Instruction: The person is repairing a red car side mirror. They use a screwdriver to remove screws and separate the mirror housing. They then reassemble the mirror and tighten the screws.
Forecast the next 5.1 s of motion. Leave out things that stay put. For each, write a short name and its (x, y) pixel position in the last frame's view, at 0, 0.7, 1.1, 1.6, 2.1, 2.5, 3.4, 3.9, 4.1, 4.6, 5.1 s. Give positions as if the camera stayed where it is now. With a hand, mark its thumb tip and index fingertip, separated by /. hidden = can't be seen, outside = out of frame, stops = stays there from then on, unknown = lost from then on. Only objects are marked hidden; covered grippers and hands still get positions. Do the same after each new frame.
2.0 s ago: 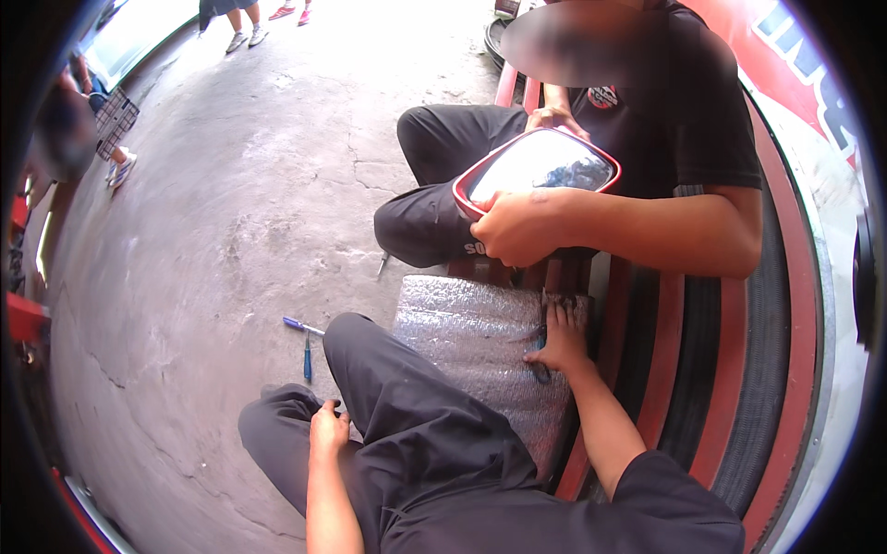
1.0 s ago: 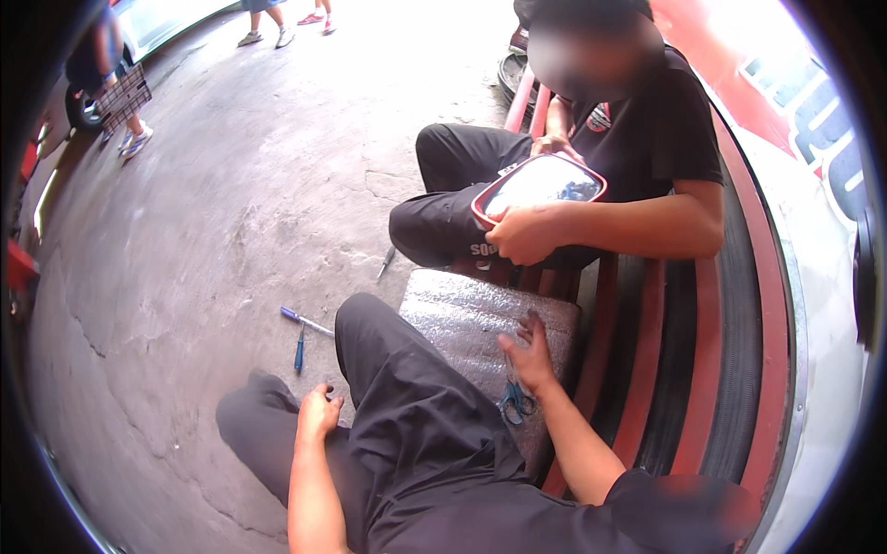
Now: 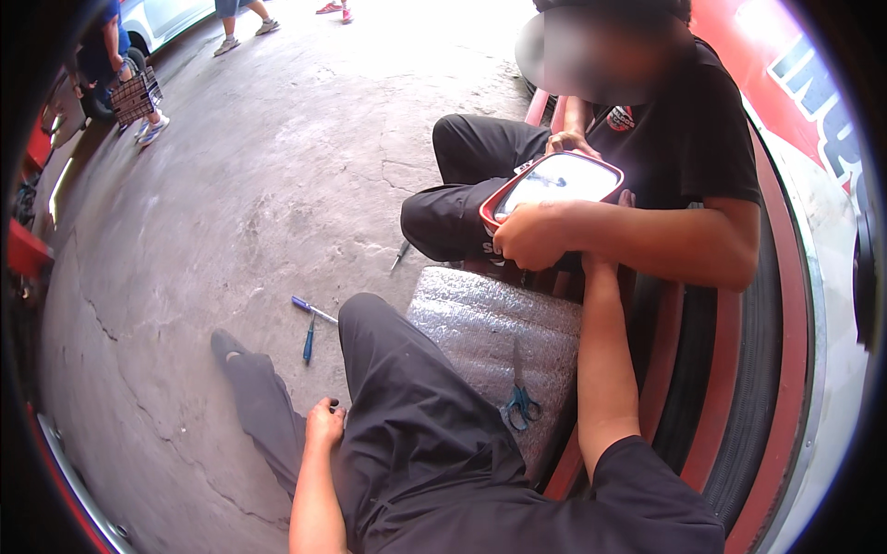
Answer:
left hand: (342, 408)/(335, 401) (332, 408)/(328, 400) (334, 406)/(322, 398) (330, 422)/(321, 418) (347, 401)/(340, 397) (245, 373)/(238, 363) (224, 383)/(224, 387) (224, 383)/(222, 386) (223, 384)/(221, 387) (220, 385)/(218, 389) (226, 379)/(223, 385)
right hand: (600, 204)/(612, 192) (417, 314)/(416, 298) (365, 405)/(362, 362) (348, 390)/(353, 356) (348, 390)/(354, 358) (398, 355)/(406, 325) (608, 252)/(603, 234) (501, 250)/(502, 251) (494, 245)/(498, 244) (466, 231)/(505, 221) (523, 243)/(529, 235)

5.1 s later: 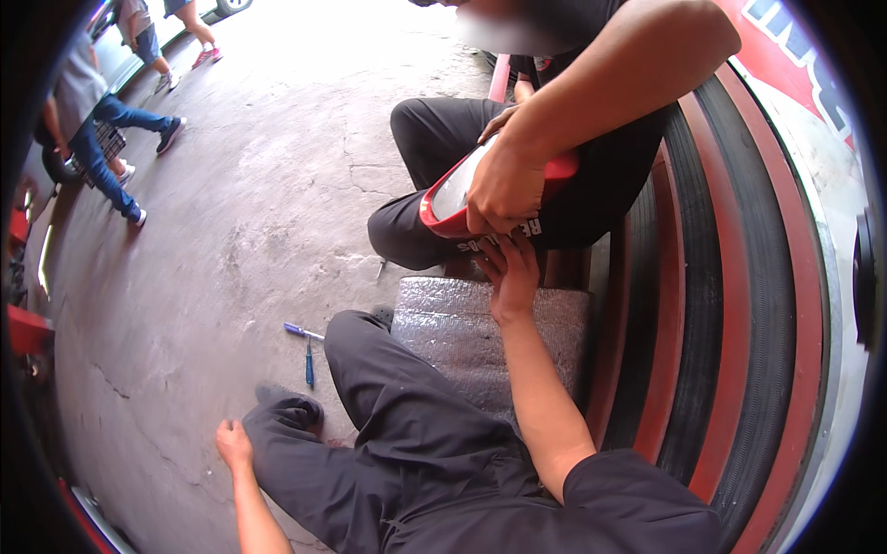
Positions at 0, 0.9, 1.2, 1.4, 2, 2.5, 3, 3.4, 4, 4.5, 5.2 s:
left hand: (234, 422)/(232, 427) (248, 441)/(233, 444) (249, 414)/(237, 421) (249, 417)/(237, 422) (250, 419)/(241, 422) stops
right hand: (504, 240)/(511, 228) (447, 333)/(461, 300) (453, 328)/(465, 294) (453, 330)/(467, 296) (443, 327)/(458, 297) (443, 326)/(459, 297) (448, 321)/(464, 292) stops

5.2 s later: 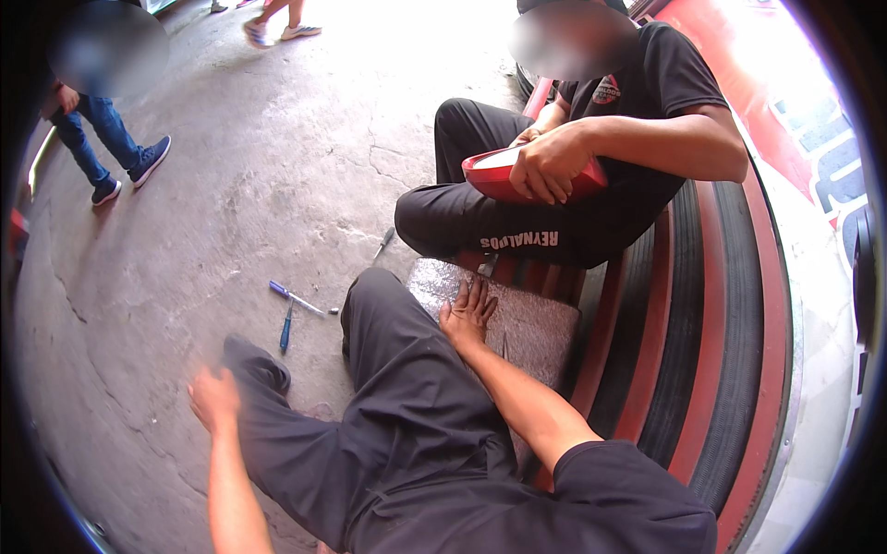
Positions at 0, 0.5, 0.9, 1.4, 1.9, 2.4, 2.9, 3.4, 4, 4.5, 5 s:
left hand: (221, 372)/(211, 376) (222, 371)/(212, 375) (224, 372)/(212, 376) (224, 372)/(211, 373) (234, 387)/(223, 382) (215, 394)/(207, 383) (216, 397)/(209, 388) (217, 395)/(210, 388) (204, 370)/(216, 368) (225, 444)/(223, 442) (215, 449)/(206, 453)
right hand: (443, 306)/(466, 280) (411, 265)/(434, 223) (423, 203)/(446, 171) (399, 249)/(408, 215) (305, 279)/(312, 278) (327, 296)/(335, 294) (332, 276)/(341, 274) (321, 293)/(323, 299) (213, 379)/(207, 375) (349, 299)/(355, 291) (350, 324)/(354, 309)

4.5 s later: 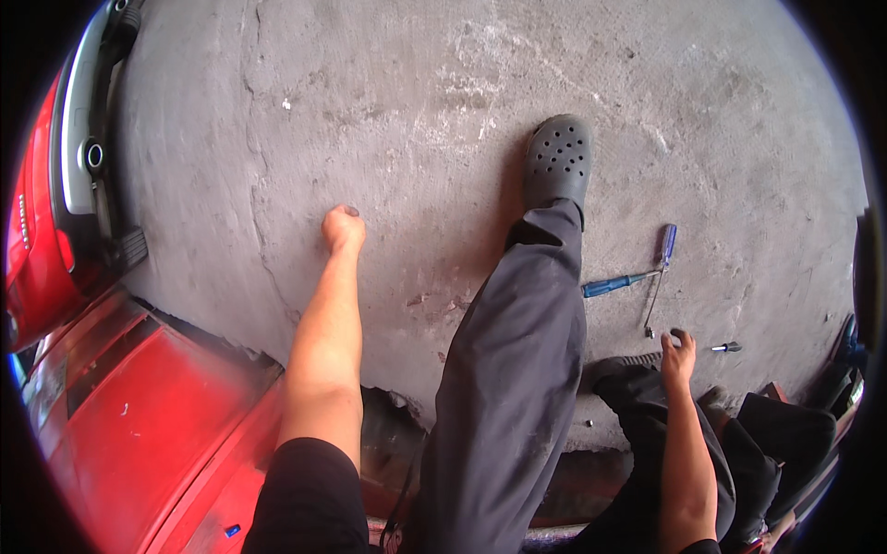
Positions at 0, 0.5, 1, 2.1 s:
purple-handled screwdriver: (664, 260) (664, 260) (664, 260) (552, 54)
blue-handled screwdriver: (611, 284) (611, 284) (611, 284) (535, 122)
left hand: (358, 218)/(358, 210) (337, 224)/(320, 209) (613, 274)/(608, 248) (559, 74)/(541, 71)
right hand: (664, 337)/(671, 332) (630, 336)/(647, 328) (646, 332)/(648, 326) (727, 346)/(716, 359)

